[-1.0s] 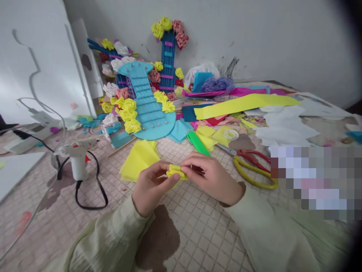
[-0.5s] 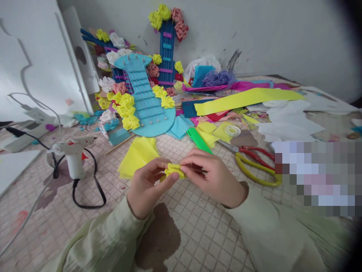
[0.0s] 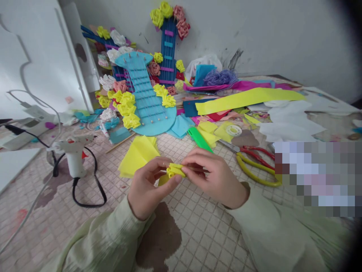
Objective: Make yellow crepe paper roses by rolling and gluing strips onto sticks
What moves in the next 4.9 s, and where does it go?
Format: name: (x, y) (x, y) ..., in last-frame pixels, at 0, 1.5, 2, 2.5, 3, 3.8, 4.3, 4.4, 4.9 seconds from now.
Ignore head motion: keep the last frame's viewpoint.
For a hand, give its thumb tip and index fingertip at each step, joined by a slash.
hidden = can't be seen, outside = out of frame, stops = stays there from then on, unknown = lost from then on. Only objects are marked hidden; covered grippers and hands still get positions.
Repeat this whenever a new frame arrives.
yellow crepe paper rose: (174, 171) (174, 174) (172, 170) (172, 169) (173, 168) (182, 174) (180, 168) (181, 166) (186, 142)
thin wooden stick: hidden (188, 171) (182, 176) (182, 175) (188, 166) (199, 161) (200, 164) (197, 163) (210, 137)
left hand: (180, 177)/(176, 171) (177, 180)/(175, 172) (173, 181)/(177, 175) (172, 180)/(176, 175) (174, 175)/(173, 167) (183, 179)/(182, 166) (185, 177)/(184, 162) (185, 173)/(183, 161) (188, 149)/(188, 135)
right hand: (185, 170)/(181, 170) (186, 173)/(182, 172) (187, 175)/(182, 176) (185, 174)/(181, 176) (184, 170)/(180, 165) (187, 169)/(187, 161) (186, 173)/(182, 159) (182, 176)/(178, 158) (191, 148)/(187, 132)

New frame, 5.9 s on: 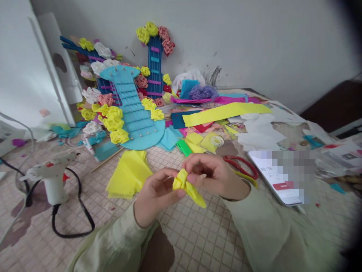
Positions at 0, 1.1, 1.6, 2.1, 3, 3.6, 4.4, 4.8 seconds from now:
yellow crepe paper rose: (184, 184) (181, 183) (180, 183) (178, 179) (176, 177) (176, 178) (171, 175) (170, 176)
thin wooden stick: hidden (195, 183) (195, 184) (193, 183) (191, 180) (191, 181) (174, 178) (174, 173)
left hand: (185, 192)/(183, 179) (188, 192)/(184, 186) (188, 192)/(186, 188) (180, 183)/(180, 183) (177, 181)/(179, 178) (178, 184)/(178, 179) (171, 175)/(170, 170) (175, 178)/(170, 169)
right hand: (188, 180)/(189, 176) (184, 190)/(178, 175) (186, 192)/(177, 175) (184, 189)/(174, 165) (184, 183)/(175, 165) (183, 183)/(175, 166) (184, 176)/(183, 174) (183, 172)/(183, 174)

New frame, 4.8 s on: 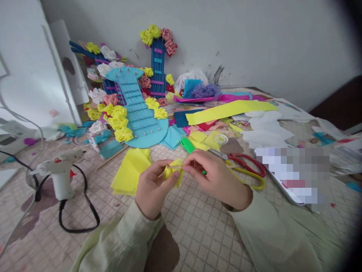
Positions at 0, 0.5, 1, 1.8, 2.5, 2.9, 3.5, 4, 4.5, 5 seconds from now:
thin wooden stick: (178, 168) (181, 166) (177, 166) (192, 168) (192, 169) (191, 168) hidden hidden hidden hidden
right hand: (187, 167)/(187, 169) (187, 170)/(178, 164) (189, 172)/(175, 170) (185, 169)/(184, 162) (184, 171)/(180, 164) (184, 170)/(179, 164) (186, 171)/(185, 175) (182, 176)/(188, 173) (183, 172)/(181, 161) (183, 173)/(185, 162)

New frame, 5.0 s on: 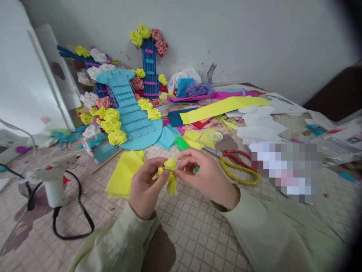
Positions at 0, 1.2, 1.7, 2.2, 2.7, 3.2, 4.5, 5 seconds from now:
white hot glue gun: (54, 178) (54, 178) (77, 189) (108, 203) (150, 223) (151, 223) (86, 211) (65, 190)
left hand: (169, 170)/(166, 161) (32, 198)/outside unknown
right hand: (176, 173)/(178, 162) (178, 168)/(175, 171) (178, 170)/(174, 172) stops

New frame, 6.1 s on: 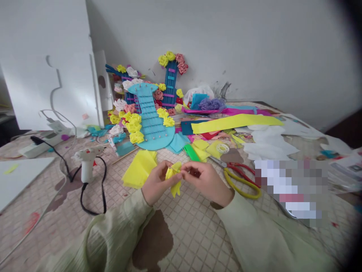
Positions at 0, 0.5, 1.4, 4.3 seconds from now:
left hand: (183, 174)/(176, 172) (177, 180)/(174, 176) (175, 181)/(172, 177) (172, 177)/(167, 175)
right hand: (182, 173)/(179, 175) (180, 176)/(178, 177) (179, 178)/(178, 177) (178, 183)/(177, 160)

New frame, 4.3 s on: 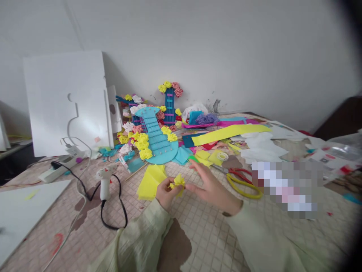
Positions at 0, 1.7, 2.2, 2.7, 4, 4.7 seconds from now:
yellow crepe paper rose: (178, 183) (187, 179) (186, 180) (186, 170) (193, 187) (190, 187)
right hand: (190, 187)/(186, 168) (193, 180)/(192, 177) (192, 181)/(191, 177) (192, 169)/(190, 167) (196, 182)/(203, 189) (195, 185)/(198, 188)

